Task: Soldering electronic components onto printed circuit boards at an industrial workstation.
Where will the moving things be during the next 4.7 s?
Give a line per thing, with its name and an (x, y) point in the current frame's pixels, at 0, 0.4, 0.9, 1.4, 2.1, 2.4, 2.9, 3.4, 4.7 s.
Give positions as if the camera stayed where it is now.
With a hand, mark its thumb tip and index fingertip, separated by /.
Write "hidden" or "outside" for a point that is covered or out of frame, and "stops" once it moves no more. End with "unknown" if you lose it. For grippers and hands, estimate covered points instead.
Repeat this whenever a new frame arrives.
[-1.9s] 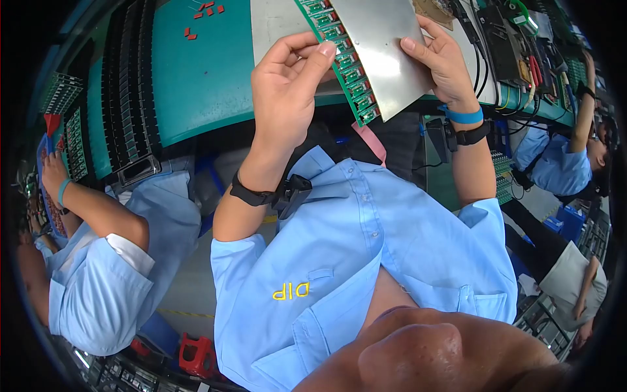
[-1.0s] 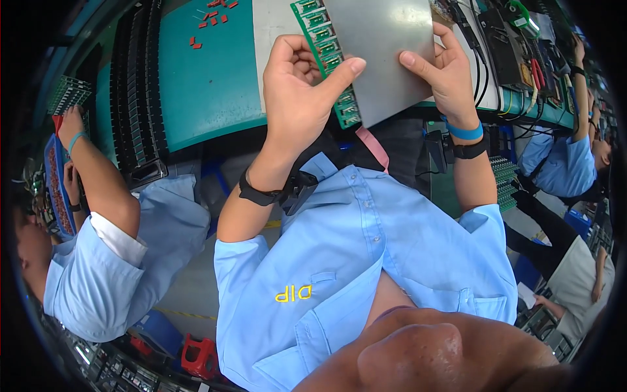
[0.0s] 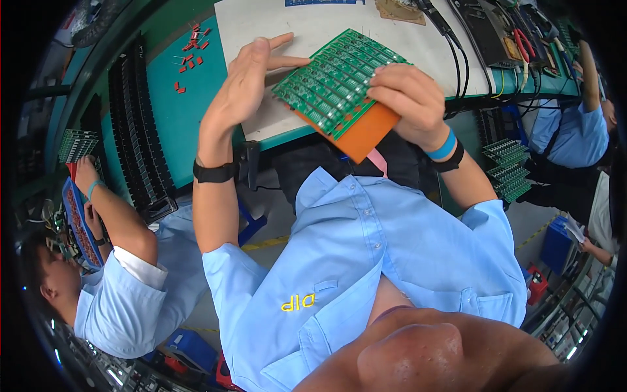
green circuit board panel: (341, 81) (343, 90) (315, 51) (326, 49) (323, 55) (323, 53) (325, 53) (324, 54) (320, 54)
orange and silver backing plate: (361, 125) (353, 136) (296, 103) (334, 91) (333, 98) stops
black soldering iron: (432, 14) (432, 14) (432, 14) (432, 14) (454, 26) (439, 37) (431, 38) (429, 38) (417, 36)
left hand: (261, 41)/(303, 56) (302, 69)/(304, 66) (303, 64)/(287, 30) (349, 61)/(339, 17) (342, 54)/(338, 23) (344, 56)/(339, 24) (347, 56)/(342, 24) (344, 56)/(343, 23) (335, 54)/(334, 24)
right hand: (373, 103)/(375, 84) (371, 148)/(368, 118) (314, 115)/(317, 88) (445, 26)/(421, 16) (442, 69)/(445, 47) (419, 85)/(424, 61) (417, 91)/(419, 64) (415, 91)/(418, 64) (407, 90)/(410, 64)

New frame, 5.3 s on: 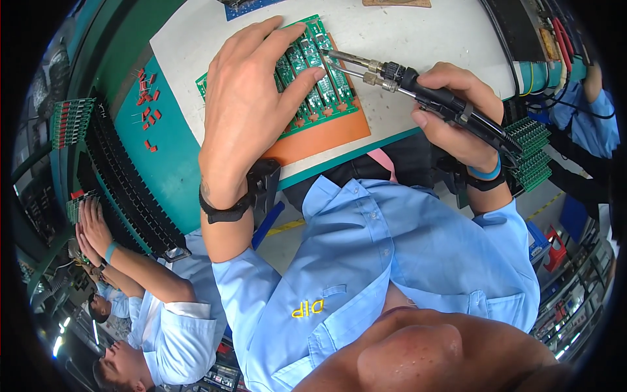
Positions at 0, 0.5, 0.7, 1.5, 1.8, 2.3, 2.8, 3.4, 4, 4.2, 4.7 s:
orange and silver backing plate: (316, 135) (315, 137) (314, 137) (312, 139) (312, 138) (312, 139) (308, 140) (307, 140) (305, 140) stops
black soldering iron: (429, 96) (411, 93) (410, 94) (409, 95) (399, 93) (398, 93) (396, 98) (387, 96) (388, 102) (378, 99) (373, 98)
right hand: (416, 115)/(420, 81) (398, 113)/(399, 78) (397, 114)/(397, 79) (395, 117)/(395, 80) (385, 117)/(383, 82) (387, 117)/(383, 81) (382, 124)/(380, 86) (375, 115)/(366, 82) (374, 124)/(369, 91) (365, 120)/(359, 87) (360, 120)/(353, 87)

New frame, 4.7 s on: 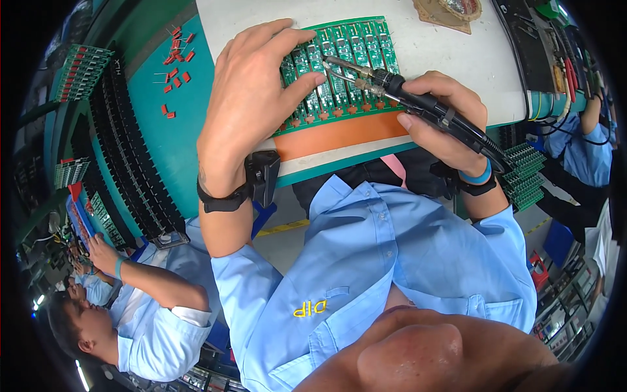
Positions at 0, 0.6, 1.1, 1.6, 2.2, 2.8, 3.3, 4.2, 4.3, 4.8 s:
black soldering iron: (417, 101) (425, 107) (408, 101) (404, 102) (502, 79) (420, 103) (416, 103) (449, 105) (498, 84) (424, 107)
left hand: (309, 74)/(306, 32) (308, 73)/(304, 31) (298, 79)/(293, 38) unknown
right hand: (404, 118)/(407, 87) (411, 125)/(416, 93) (393, 118)/(393, 87) (391, 120)/(392, 87) (464, 88)/(485, 61) (404, 121)/(410, 88) (401, 120)/(405, 87) (435, 124)/(450, 91) (457, 91)/(477, 61) (407, 127)/(418, 87)

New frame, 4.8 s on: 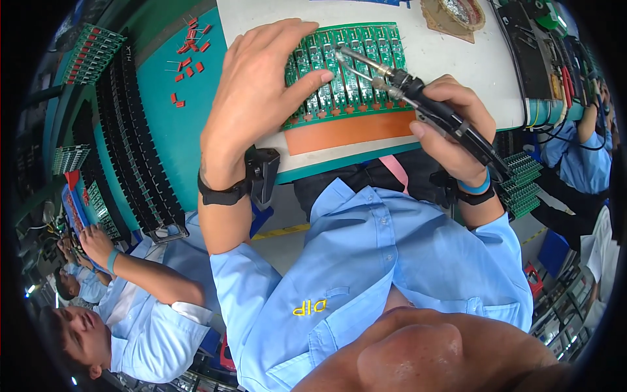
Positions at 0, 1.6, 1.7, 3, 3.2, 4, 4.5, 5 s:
green circuit board panel: (343, 73) (337, 68) (337, 68) (339, 65) (337, 64) (347, 70) (350, 66) (353, 63)
orange and silver backing plate: (351, 129) (348, 125) (348, 125) (351, 121) (351, 121) (354, 129) (358, 126) (361, 123)
black soldering iron: (431, 108) (424, 104) (423, 103) (408, 89) (408, 90) (392, 99) (391, 100) (403, 102)
left hand: (318, 74)/(313, 32) (299, 80)/(295, 44) (300, 79)/(295, 43) (290, 85)/(295, 62) (289, 85)/(291, 58) (291, 86)/(284, 46) unknown
right hand: (415, 127)/(426, 89) (399, 135)/(422, 95) (399, 134)/(421, 95) (382, 113)/(395, 69) (384, 112)/(396, 70) (382, 116)/(380, 85) (382, 118)/(378, 87) (394, 129)/(394, 94)

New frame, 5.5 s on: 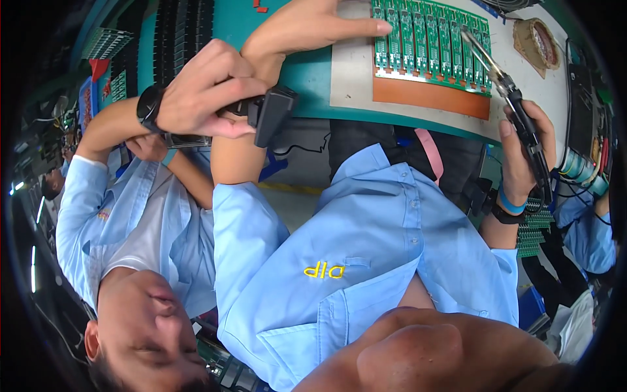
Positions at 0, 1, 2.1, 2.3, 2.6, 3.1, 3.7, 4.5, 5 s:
black soldering iron: (517, 110) (534, 110) (561, 120) (515, 111) (467, 91) (462, 87) (463, 85) (550, 113) (512, 105)
left hand: (253, 119)/(264, 85) outside (369, 4)/outside (370, 25)/outside (375, 42)/outside (387, 37)/outside (383, 41)/outside (374, 27)/outside (373, 38)/outside
right hand: (500, 123)/(519, 101) (525, 115)/(539, 104) (553, 119)/(564, 100) (490, 123)/(513, 94) (451, 106)/(461, 77) (450, 100)/(457, 71) (448, 99)/(456, 69) (539, 107)/(554, 97) (497, 119)/(514, 90)

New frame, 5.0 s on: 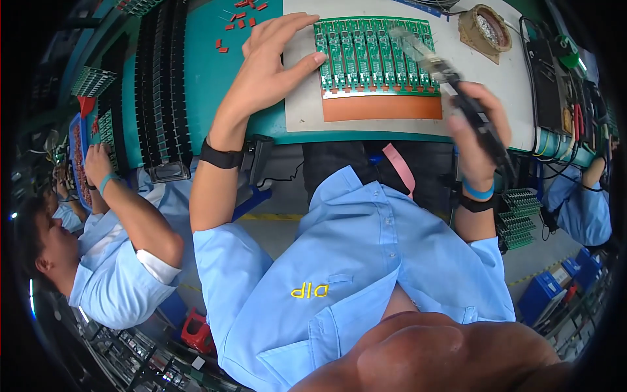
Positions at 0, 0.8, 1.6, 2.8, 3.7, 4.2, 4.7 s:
orange and silver backing plate: (382, 107) (377, 111) (393, 103) (376, 112) (385, 113) (377, 107) (369, 104)
black soldering iron: (462, 98) (405, 91) (508, 113) (407, 91) (486, 108) (522, 108) (515, 115)
left hand: (321, 63)/(317, 22) (332, 54)/(332, 16) (338, 61)/(334, 27) (322, 66)/(320, 26) (322, 63)/(323, 27) (314, 61)/(313, 27) (419, 173)/(437, 134)
right hand: (450, 116)/(463, 82) (396, 105)/(395, 79) (493, 102)/(500, 82) (395, 105)/(398, 76) (465, 114)/(482, 88) (509, 96)/(526, 84) (494, 93)/(514, 82)

